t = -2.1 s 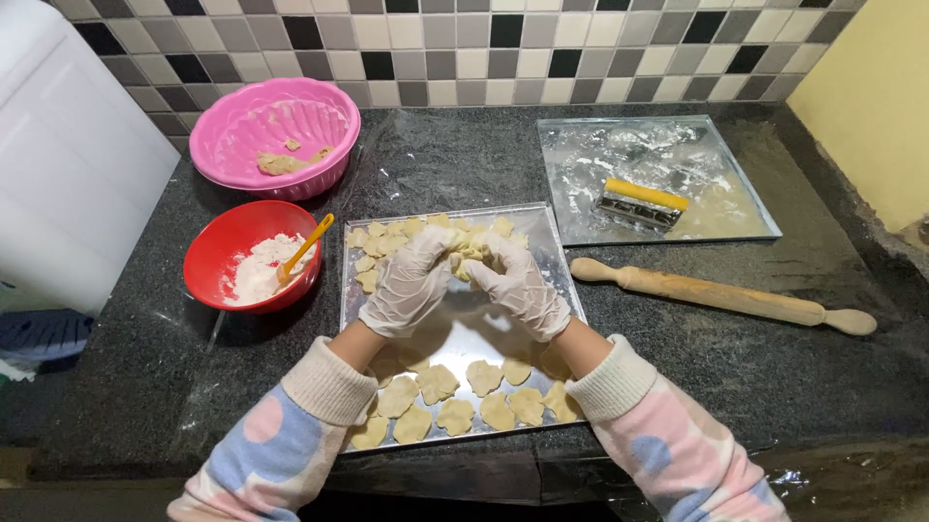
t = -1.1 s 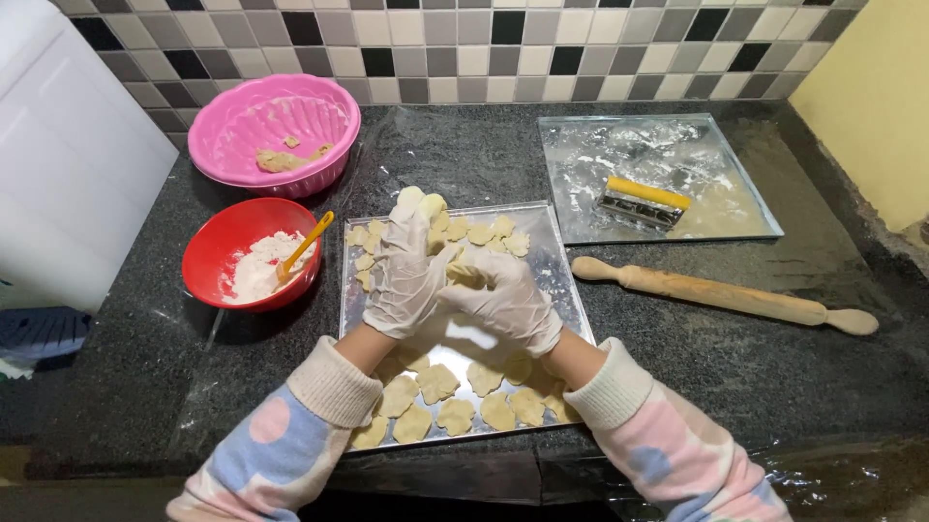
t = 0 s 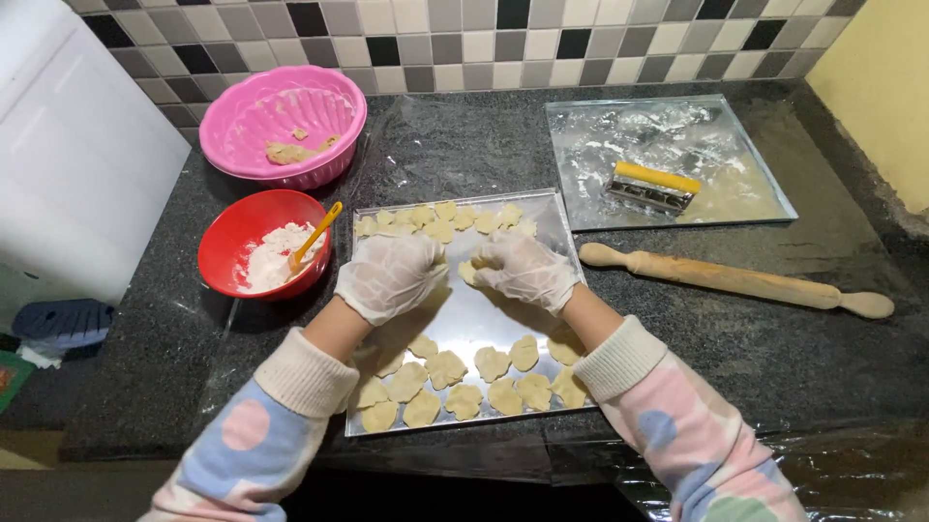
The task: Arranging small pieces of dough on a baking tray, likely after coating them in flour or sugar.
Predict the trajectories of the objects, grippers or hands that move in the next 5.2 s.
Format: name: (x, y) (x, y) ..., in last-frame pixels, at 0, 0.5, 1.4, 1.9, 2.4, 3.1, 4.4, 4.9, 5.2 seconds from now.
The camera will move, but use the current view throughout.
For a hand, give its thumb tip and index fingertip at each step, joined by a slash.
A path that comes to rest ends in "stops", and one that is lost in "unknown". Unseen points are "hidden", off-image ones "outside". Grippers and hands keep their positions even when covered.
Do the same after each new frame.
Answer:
oblong flat dough piece: (469, 271) (473, 273) (462, 271) (461, 264) (454, 252) (459, 253) (459, 253) (461, 259) (461, 263)
left hand: (447, 279)/(430, 271) (410, 361)/(389, 402) (459, 276)/(458, 268) (452, 275)/(455, 267) (441, 247)/(451, 244) (460, 252)/(461, 243) (455, 253)/(456, 247) (455, 256)/(460, 246) (447, 261)/(447, 253)
right hand: (479, 276)/(480, 274) (465, 280)/(504, 281) (465, 273)/(466, 267) (456, 270)/(466, 274) (463, 260)/(464, 274) (470, 249)/(476, 260) (461, 258)/(465, 251) (460, 263)/(460, 258) (459, 267)/(459, 260)

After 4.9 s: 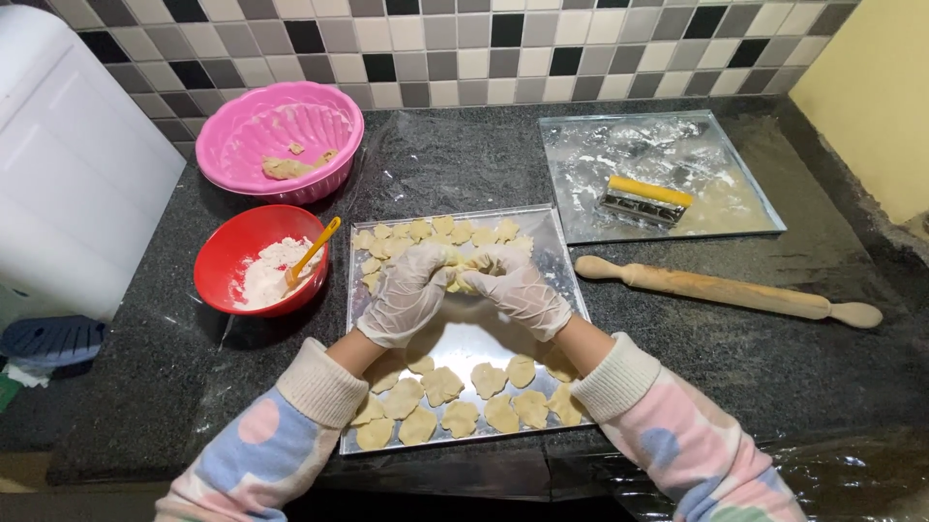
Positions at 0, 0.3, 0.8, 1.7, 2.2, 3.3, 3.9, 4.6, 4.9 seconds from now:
oblong flat dough piece: (462, 274) (461, 277) (458, 269) (486, 268) (487, 274) (482, 285) (486, 277) (466, 316) (465, 327)
left hand: (455, 271)/(460, 261) (446, 275)/(446, 267) (427, 265)/(438, 272) (443, 259)/(437, 256) (444, 265)/(437, 265) (447, 219)/(435, 219) (454, 259)/(446, 256) (439, 245)/(428, 251) (435, 244)/(426, 248)
right hand: (461, 278)/(461, 274) (459, 282)/(460, 276) (459, 277)/(463, 268) (474, 271)/(478, 273) (478, 271)/(485, 271) (476, 293)/(476, 289) (483, 262)/(471, 284) (459, 329)/(450, 318) (457, 340)/(446, 330)

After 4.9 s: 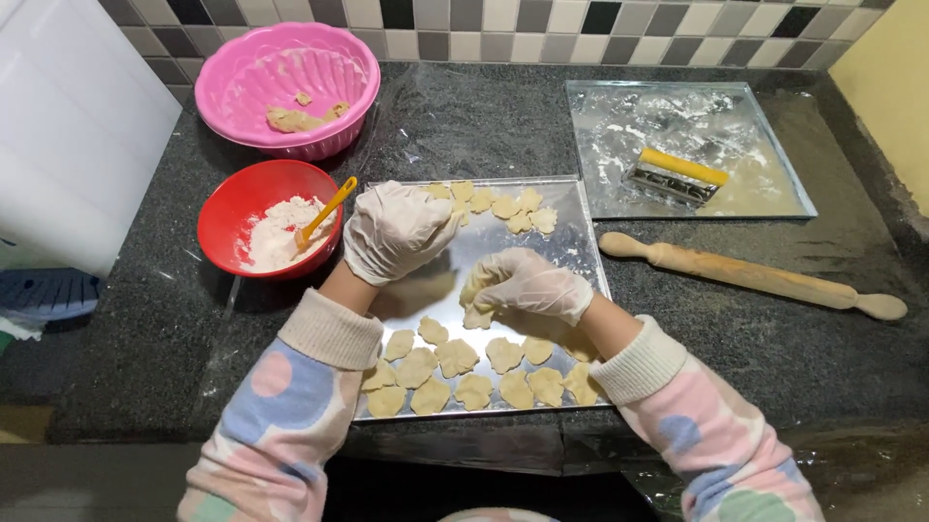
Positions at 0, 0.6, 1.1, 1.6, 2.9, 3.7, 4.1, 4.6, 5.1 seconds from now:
oblong flat dough piece: (475, 302) (479, 324) stops
ragged flat dough piece: (543, 220) (536, 219) (529, 236) (522, 234) (503, 240) (505, 236) stops
left hand: (451, 212)/(441, 216) (459, 232)/(447, 228) (455, 234)/(448, 230) (474, 237)/(462, 239) (482, 233)/(481, 223) (467, 193)/(483, 187) (473, 218)/(476, 223) (491, 226)/(485, 213) (491, 226)/(484, 216)
right hand: (468, 315)/(458, 304) (540, 223)/(544, 216) (512, 243)/(515, 223) (515, 211)/(518, 231) (493, 244)/(493, 230) (493, 244)/(491, 236) (513, 214)/(515, 217) (498, 233)/(503, 223) (513, 222)/(509, 226)

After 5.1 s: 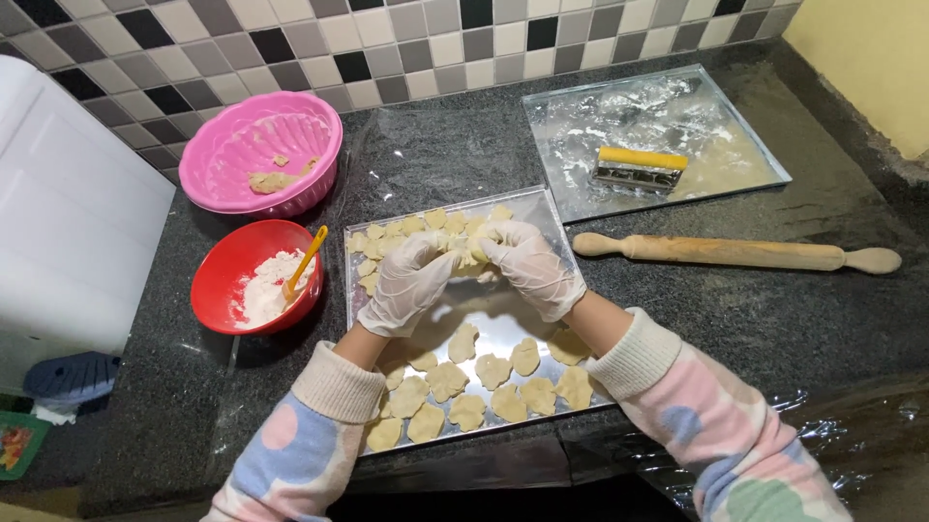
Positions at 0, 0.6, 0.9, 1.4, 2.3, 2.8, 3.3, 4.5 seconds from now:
ragged flat dough piece: (470, 251) (471, 256) (473, 258) (475, 260) (495, 334) (486, 342) stops
rounded flat dough piece: (501, 213) (501, 213) (501, 213) (501, 213) (501, 213) (503, 206) (502, 225) (494, 235)
left hand: (456, 248)/(448, 240) (461, 254)/(457, 249) (465, 259)/(461, 253) (471, 271)/(468, 261) (467, 343)/(460, 338) (422, 279)/(416, 277) (405, 266)/(393, 268) (409, 262)/(397, 264)
right hand: (480, 241)/(477, 245) (501, 236)/(494, 245) (475, 248)/(475, 252) (464, 259)/(466, 259) (499, 333)/(493, 324) (512, 230)/(498, 210) (500, 242)/(499, 229) (491, 210)/(490, 237)

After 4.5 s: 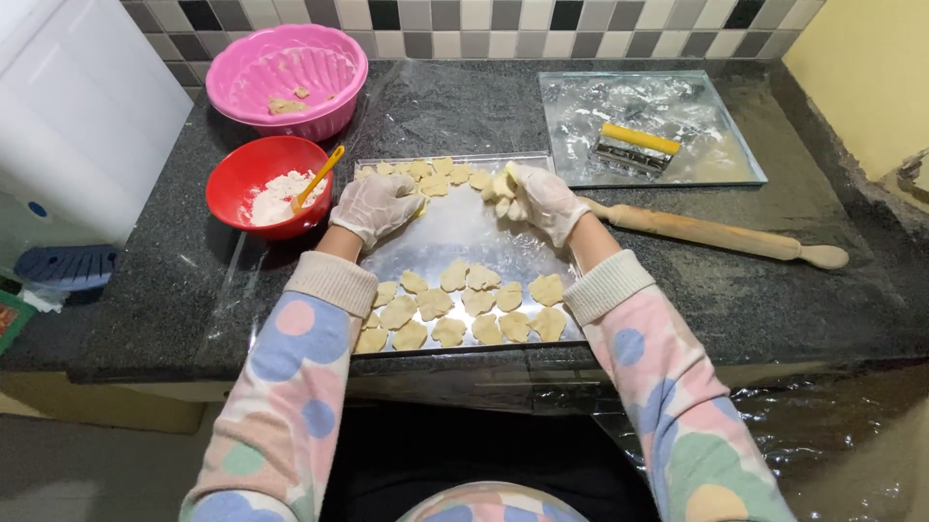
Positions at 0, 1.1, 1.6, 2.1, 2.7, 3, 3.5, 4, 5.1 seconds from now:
rounded flat dough piece: (501, 188) (507, 181) (468, 201) (459, 207) (455, 208) (456, 213) (484, 237) (506, 277) (506, 277)
left hand: (421, 202)/(409, 203) (423, 202)/(410, 203) (461, 214)/(457, 197) (453, 214)/(451, 199) (441, 206)/(446, 199) (446, 213)/(450, 206) (440, 205)/(444, 192) (440, 203)/(438, 201) (437, 209)/(441, 200)
right hand: (503, 163)/(498, 187) (499, 180)/(494, 172) (469, 196)/(466, 185) (459, 208)/(463, 212) (458, 218)/(456, 210) (459, 223)/(454, 214) (477, 236)/(484, 237) (499, 229)/(502, 225) (472, 203)/(473, 209)

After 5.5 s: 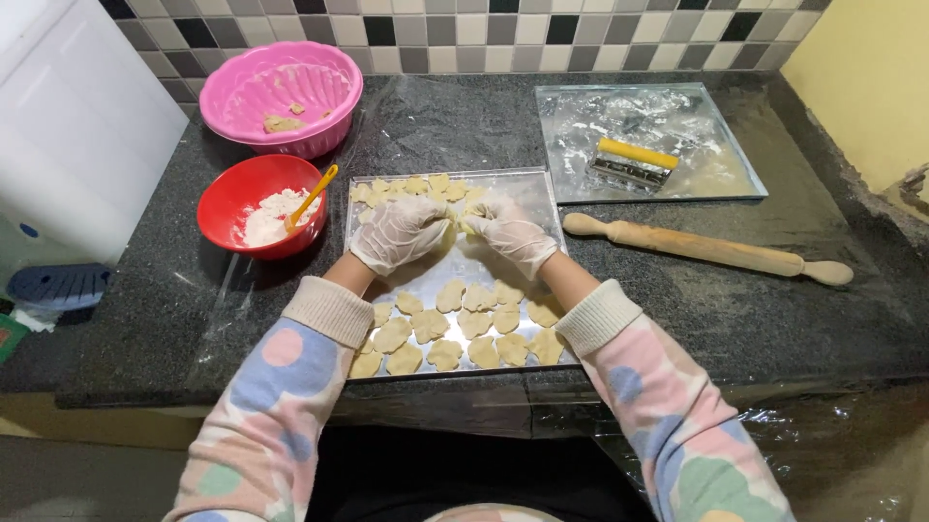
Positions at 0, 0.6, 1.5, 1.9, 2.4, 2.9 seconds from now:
small flat dough piece: (463, 220) (461, 216) (462, 219) (463, 218) (461, 224) (498, 247)
left hand: (441, 223)/(444, 216) (450, 223)/(455, 212) (446, 225)/(451, 215) (456, 230)/(462, 217) (441, 223)/(443, 217) (435, 208)/(439, 198)
right hand: (466, 225)/(467, 230) (453, 232)/(458, 209) (456, 239)/(461, 223) (450, 240)/(457, 217) (455, 232)/(459, 221) (498, 240)/(500, 247)

